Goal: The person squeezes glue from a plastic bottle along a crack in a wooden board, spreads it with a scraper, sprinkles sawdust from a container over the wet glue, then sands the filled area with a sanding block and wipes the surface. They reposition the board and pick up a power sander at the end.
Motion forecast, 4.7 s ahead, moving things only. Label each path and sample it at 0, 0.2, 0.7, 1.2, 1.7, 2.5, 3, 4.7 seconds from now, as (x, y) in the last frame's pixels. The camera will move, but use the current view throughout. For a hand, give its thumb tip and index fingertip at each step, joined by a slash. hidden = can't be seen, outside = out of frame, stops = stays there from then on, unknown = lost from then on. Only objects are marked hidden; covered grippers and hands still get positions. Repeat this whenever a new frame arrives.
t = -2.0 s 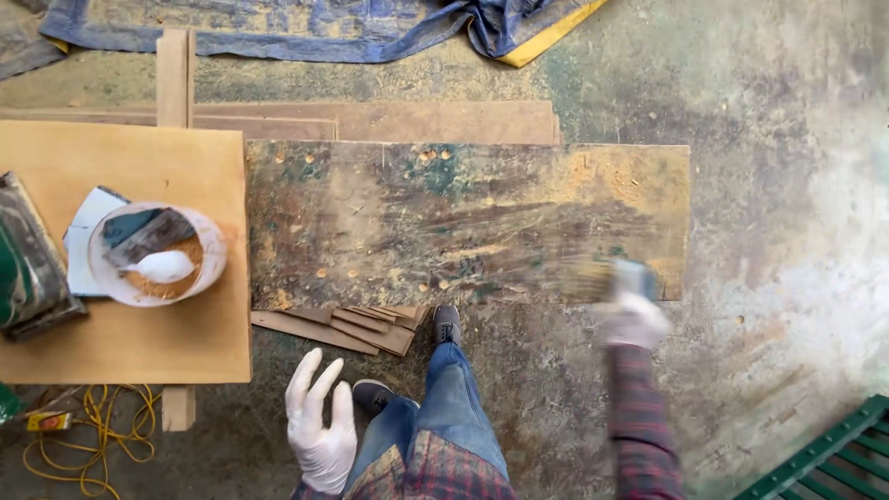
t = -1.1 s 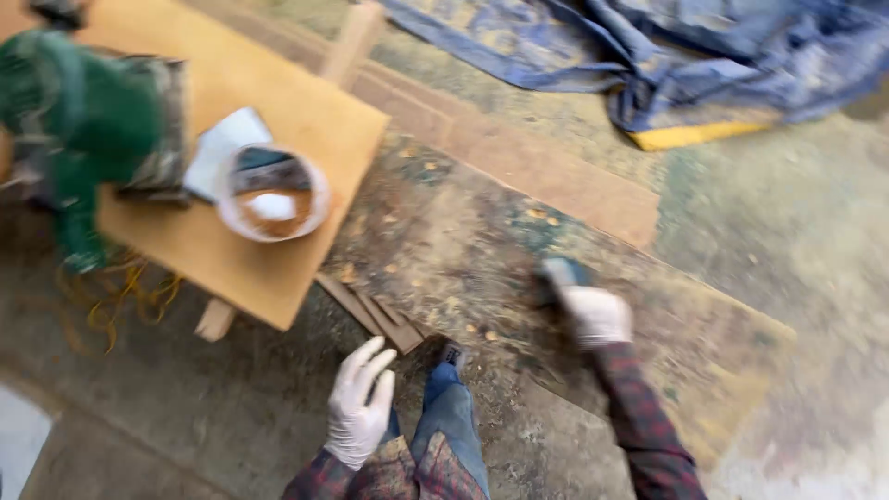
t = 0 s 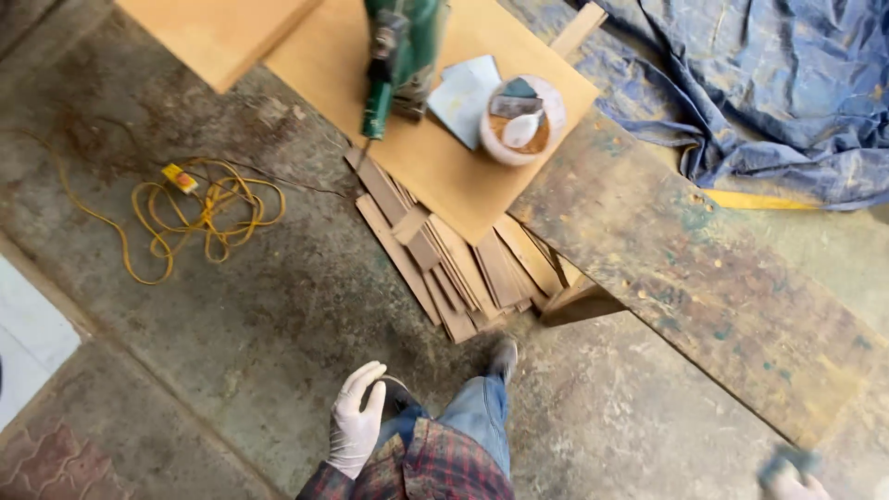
dark teal sanding block: (789, 464) (576, 322) (495, 81) (464, 107) hidden hidden hidden hidden
left hand: (380, 387)/(380, 372) (342, 390)/(343, 376) (299, 299)/(301, 287) (243, 215)/(242, 205) (0, 110)/outside outside outside outside
right hand: (751, 434)/(748, 439) (571, 335)/(573, 317) (481, 96)/(496, 87) (470, 102)/(488, 88) outside outside outside outside

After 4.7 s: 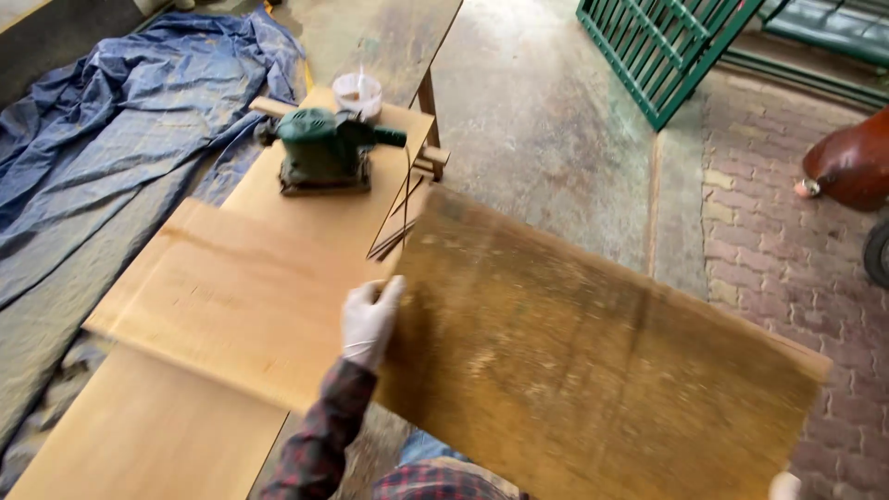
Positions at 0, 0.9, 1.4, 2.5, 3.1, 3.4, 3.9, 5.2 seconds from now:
brown stained wooden board: (590, 368) (620, 107) (497, 19) (382, 74) (361, 102) (361, 102) hidden hidden
left hand: (399, 280)/(389, 285) (498, 122)/(493, 137) (431, 75)/(423, 97) (412, 137)/(412, 143) (523, 245)/(519, 249) (566, 337)/(559, 344) (617, 485)/(611, 481) unknown

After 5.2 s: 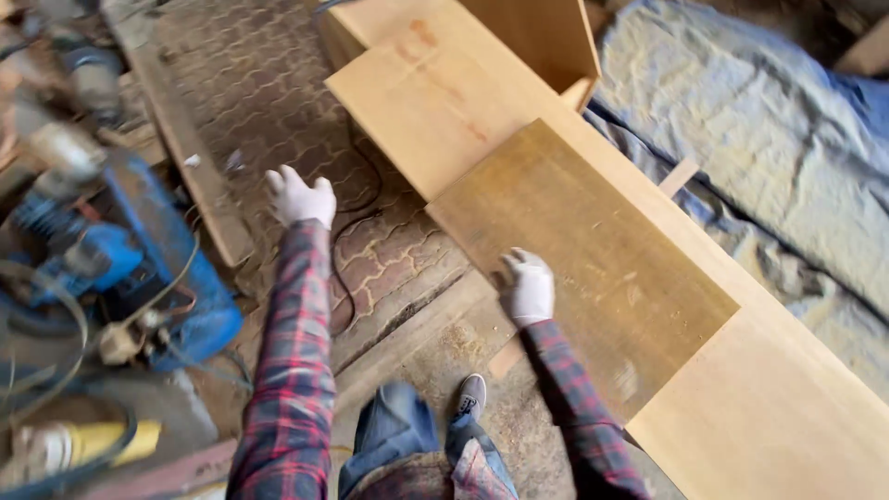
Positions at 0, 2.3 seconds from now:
brown stained wooden board: (583, 264) outside
left hand: (323, 183)/(282, 167) (449, 370)/(499, 366)
right hand: (498, 275)/(507, 258) (444, 437)/(493, 403)

